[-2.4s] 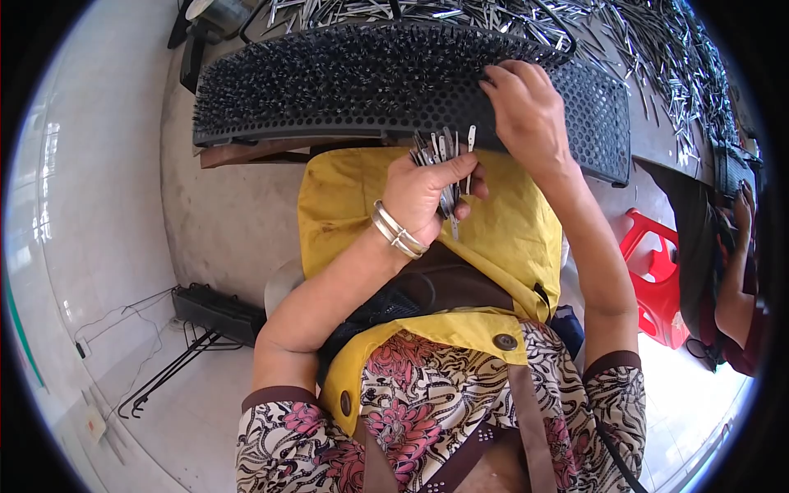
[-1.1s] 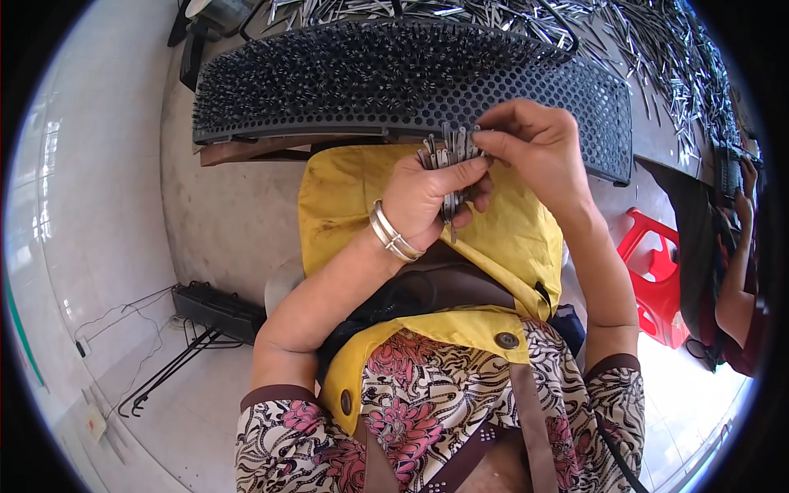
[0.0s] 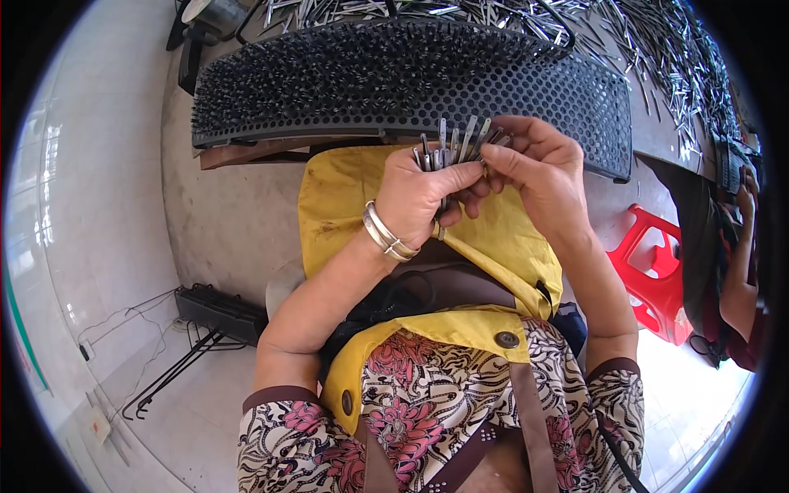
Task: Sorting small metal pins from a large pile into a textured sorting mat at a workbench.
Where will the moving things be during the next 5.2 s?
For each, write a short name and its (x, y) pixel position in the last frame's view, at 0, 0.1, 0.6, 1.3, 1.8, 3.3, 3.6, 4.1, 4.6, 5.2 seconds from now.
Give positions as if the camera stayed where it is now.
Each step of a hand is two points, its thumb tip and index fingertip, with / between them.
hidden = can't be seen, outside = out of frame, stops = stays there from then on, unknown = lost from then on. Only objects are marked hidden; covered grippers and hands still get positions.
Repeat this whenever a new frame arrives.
bundle of metal pins: (450, 154) (451, 154) (429, 153) (427, 154) (429, 155) (443, 166) (437, 165) (431, 153) (418, 220) (420, 217)
left hand: (479, 168)/(483, 168) (481, 167)/(487, 169) (452, 145)/(456, 156) (451, 146)/(455, 157) (452, 147)/(457, 158) (467, 158)/(472, 168) (469, 163)/(476, 168) (460, 149)/(470, 152) (433, 214)/(448, 213) (439, 211)/(455, 216)
right hand: (493, 145)/(492, 135) (493, 146)/(491, 140) (535, 75)/(529, 70) (517, 66)/(515, 51) (504, 79)/(499, 67) (480, 75)/(473, 72) (479, 128)/(484, 119) (512, 92)/(512, 77) (491, 71)/(484, 57) (482, 69)/(471, 58)

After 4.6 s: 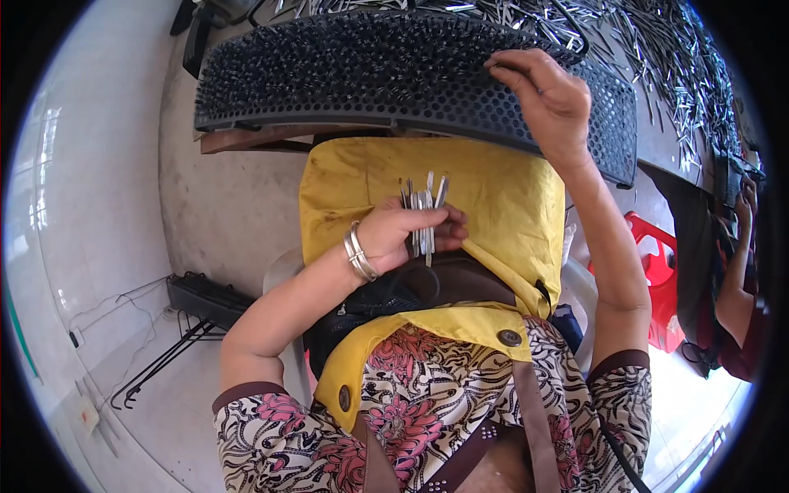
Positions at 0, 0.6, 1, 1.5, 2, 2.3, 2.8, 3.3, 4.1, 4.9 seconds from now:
bundle of metal pins: (423, 213) (425, 210) (441, 182) (448, 186) (437, 197) (426, 205) (427, 242) (432, 240) hidden (404, 223)
left hand: (439, 208)/(453, 209) (446, 205)/(461, 211) (463, 178)/(482, 181) (472, 182)/(487, 188) (453, 189)/(464, 194) (442, 224)/(437, 218) (414, 251)/(423, 232) (412, 243)/(413, 239) (422, 266)/(418, 241) (387, 235)/(388, 225)
right hand: (506, 69)/(500, 55) (496, 67)/(487, 56) (488, 70)/(486, 58) (478, 155)/(478, 156) (513, 75)/(514, 62) (505, 68)/(507, 51) (474, 79)/(471, 64) (474, 55)/(471, 41) (457, 40)/(467, 37) (483, 98)/(487, 77)

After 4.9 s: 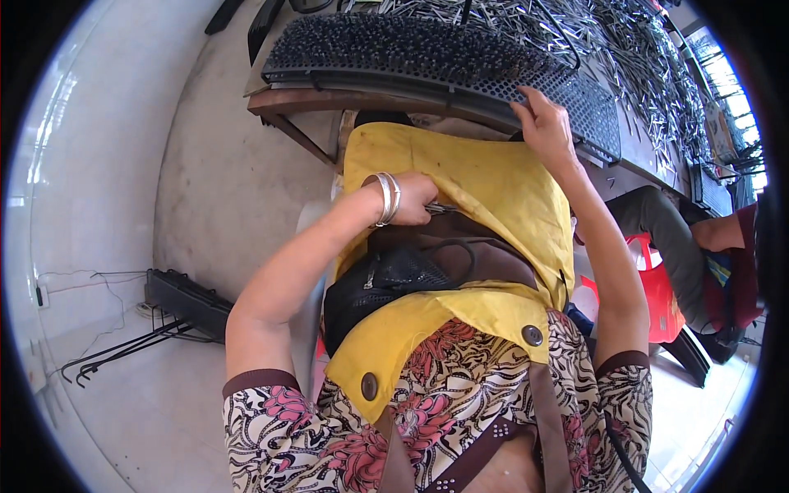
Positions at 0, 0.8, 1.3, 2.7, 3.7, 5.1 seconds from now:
bundle of metal pins: (436, 208) (436, 198) (439, 190) (456, 147) stops
left hand: (421, 217)/(419, 211) (417, 208)/(412, 202) (427, 201)/(421, 196) (468, 144)/(477, 144) (470, 144)/(474, 149) (463, 140)/(469, 139)
right hand: (515, 101)/(518, 85) (517, 106)/(519, 98) (522, 113)/(521, 103) (510, 68)/(517, 58) (501, 80)/(496, 68) (504, 72)/(502, 58)

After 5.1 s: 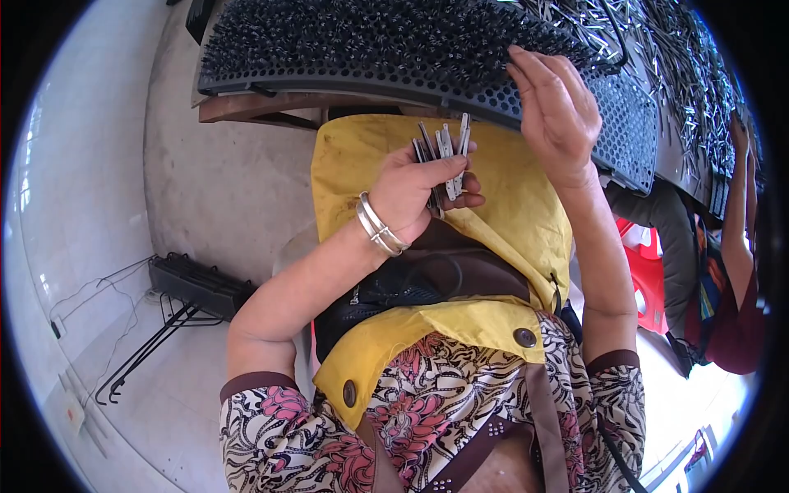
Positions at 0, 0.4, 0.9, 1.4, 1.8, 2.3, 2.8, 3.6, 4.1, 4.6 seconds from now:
bundle of metal pins: (445, 160) (447, 164) (448, 169) (444, 165) (438, 167) (450, 177) (445, 178) (458, 182) (454, 182) (451, 187)
left hand: (459, 157)/(467, 152) (464, 161)/(467, 158) (469, 171)/(475, 159) (465, 163)/(469, 154) (462, 161)/(471, 153) (466, 164)/(485, 158) (463, 156)/(484, 161) (475, 165)/(496, 164) (472, 164)/(495, 167) (475, 171)/(499, 178)
right hand: (524, 67)/(524, 52) (506, 98)/(505, 76) (545, 81)/(554, 66) (502, 104)/(507, 85) (551, 106)/(561, 97) (543, 68)/(551, 57) (510, 169)/(513, 144) (573, 106)/(583, 94) (526, 101)/(528, 83) (539, 124)/(542, 107)

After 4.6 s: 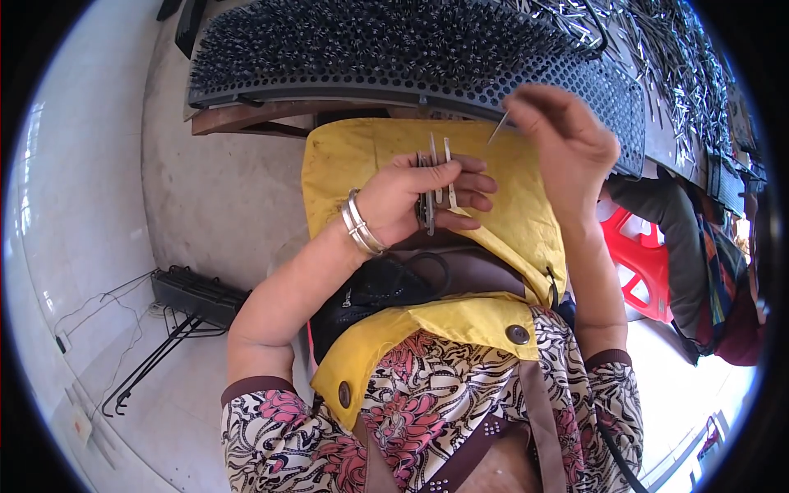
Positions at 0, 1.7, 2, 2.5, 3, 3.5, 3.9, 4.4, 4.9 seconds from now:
bundle of metal pins: (433, 180) (487, 185) (489, 184) (480, 175) (477, 177) (513, 171) (496, 164) (482, 153) (475, 146)
left hand: (454, 163)/(480, 168) (505, 141)/(535, 160) (512, 144)/(540, 161) (490, 132)/(527, 145) (482, 140)/(512, 155) (486, 158)/(483, 147) (484, 182)/(483, 179) (477, 171)/(477, 179) (470, 167)/(470, 175)
right hand: (513, 111)/(515, 94) (571, 85)/(576, 78) (528, 78)/(531, 67) (524, 118)/(525, 91) (495, 224)/(479, 195) (512, 171)/(509, 160) (503, 172)/(500, 156) (507, 168)/(508, 155) (557, 80)/(566, 70)

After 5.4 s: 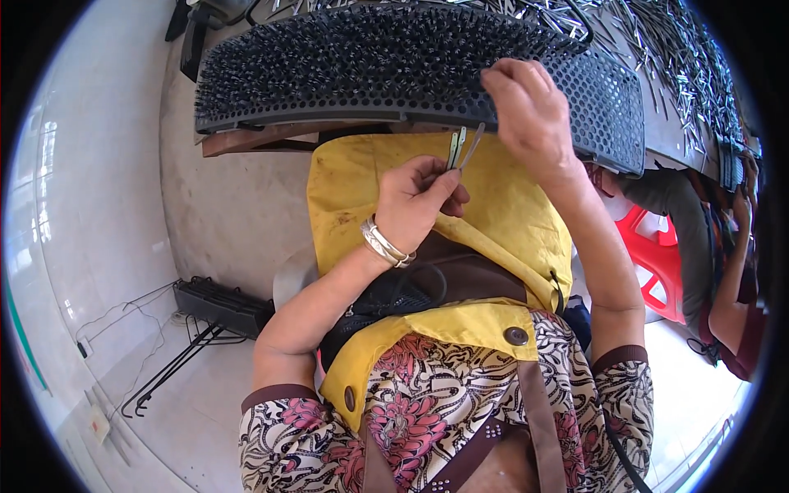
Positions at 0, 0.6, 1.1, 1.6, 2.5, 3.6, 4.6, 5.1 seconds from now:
left hand: (454, 174)/(457, 179) (466, 181)/(469, 181) (454, 169)/(459, 174) (456, 173)/(463, 176) (455, 172)/(465, 173) (453, 183)/(459, 170) (571, 10)/outside outside
right hand: (498, 84)/(497, 69) (484, 139)/(482, 121) (511, 72)/(518, 52) (479, 125)/(479, 103) (476, 137)/(478, 114) (526, 99)/(535, 83) (635, 105)/(638, 106) (635, 110)/(640, 109)

